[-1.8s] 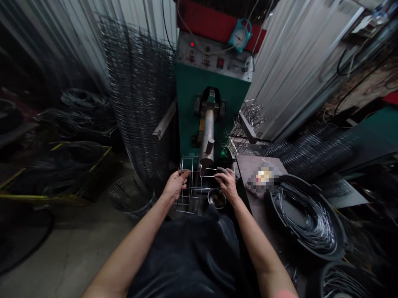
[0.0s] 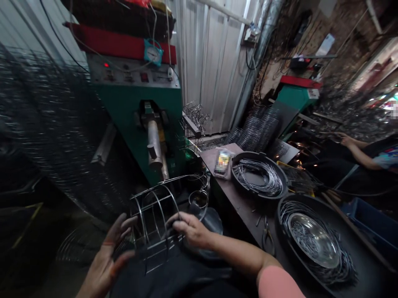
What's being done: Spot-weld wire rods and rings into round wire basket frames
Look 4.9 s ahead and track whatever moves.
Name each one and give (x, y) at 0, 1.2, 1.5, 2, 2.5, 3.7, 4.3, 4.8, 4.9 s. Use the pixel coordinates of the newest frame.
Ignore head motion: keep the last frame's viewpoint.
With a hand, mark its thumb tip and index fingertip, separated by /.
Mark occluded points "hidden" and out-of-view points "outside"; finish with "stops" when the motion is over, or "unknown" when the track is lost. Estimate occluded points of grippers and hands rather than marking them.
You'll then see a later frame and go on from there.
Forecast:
round wire basket frame with handles: (157, 223) (165, 235) (152, 228) (144, 224) (143, 224) (160, 202) stops
left hand: (132, 244)/(126, 216) (155, 264)/(147, 247) (144, 231)/(139, 226) (133, 223)/(132, 218) (134, 223)/(132, 218) (152, 190)/(149, 195) (153, 186)/(150, 192) stops
right hand: (173, 225)/(166, 228) (185, 187)/(177, 198) (204, 188)/(201, 183) (209, 188)/(204, 186) (196, 193)/(194, 192) (173, 178)/(176, 180) (173, 177)/(175, 178) (175, 183)/(178, 182) (177, 183)/(179, 182)

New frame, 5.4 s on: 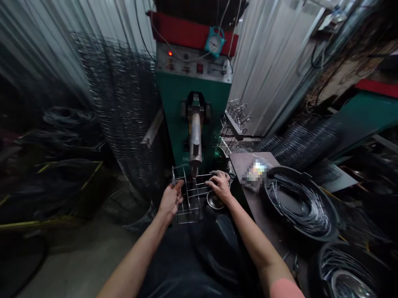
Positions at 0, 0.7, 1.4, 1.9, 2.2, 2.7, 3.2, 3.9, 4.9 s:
round wire basket frame with handles: (188, 194) (186, 190) (188, 192) (181, 200) (168, 222) outside (189, 294) (191, 266) (193, 249)
left hand: (185, 181)/(180, 185) (183, 175)/(177, 180) (184, 173)/(178, 179) (172, 189)/(169, 193) (143, 216)/(144, 213) (166, 252)/(169, 207) (184, 201)/(185, 189) (184, 196)/(190, 190) (187, 181)/(191, 179)
right hand: (205, 180)/(208, 183) (204, 173)/(206, 178) (203, 173)/(206, 176) (208, 192)/(209, 184) (229, 211)/(227, 205) (201, 218)/(203, 212) (215, 190)/(210, 188) (209, 195)/(201, 186) unknown

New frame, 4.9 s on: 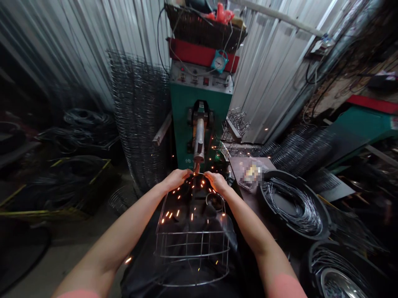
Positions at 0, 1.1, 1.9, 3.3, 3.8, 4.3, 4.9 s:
round wire basket frame with handles: (193, 236) (192, 236) (187, 240) (184, 233) (185, 231) (186, 228) (177, 219)

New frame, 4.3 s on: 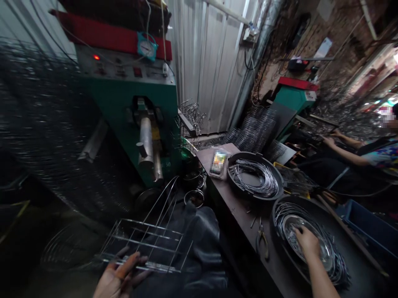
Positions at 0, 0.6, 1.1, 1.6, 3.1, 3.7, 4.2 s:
round wire basket frame with handles: (149, 243) (135, 239) (138, 228) (137, 221) (129, 219) (130, 218) (133, 229)
short wire rod: hidden (171, 197) (166, 188) (157, 182) hidden hidden hidden
left hand: (138, 255)/(131, 248) (135, 257)/(124, 246) (133, 241)/(125, 231) (131, 228)/(123, 223) (128, 227)/(118, 224) (129, 226)/(118, 225) (122, 232)/(117, 229)
right hand: (292, 225)/(293, 230) (169, 197)/(172, 203) (165, 188)/(167, 194) (159, 181)/(162, 186) (161, 209)/(161, 214) (163, 209)/(161, 213) (158, 217)/(158, 221)

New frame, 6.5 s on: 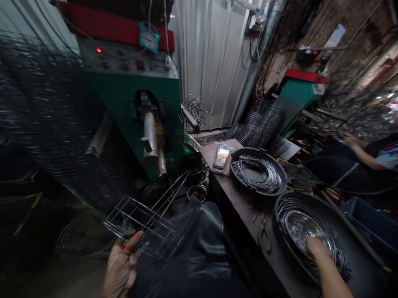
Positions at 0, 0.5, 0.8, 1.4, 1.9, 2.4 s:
round wire basket frame with handles: (146, 226) (145, 227) (138, 225) (141, 216) (141, 213) (138, 214)
short wire rod: hidden (190, 191) (171, 186) (164, 178) (163, 174) hidden
left hand: (143, 240)/(134, 234) (139, 239)/(132, 237) (132, 234)/(128, 234) (131, 228)/(129, 225) (131, 219)/(131, 220) (134, 220)/(133, 221)
right hand: (313, 241)/(309, 246) (192, 190)/(192, 194) (172, 185)/(172, 190) (166, 177)/(168, 182) (164, 173)/(166, 178) (164, 208)/(165, 215)

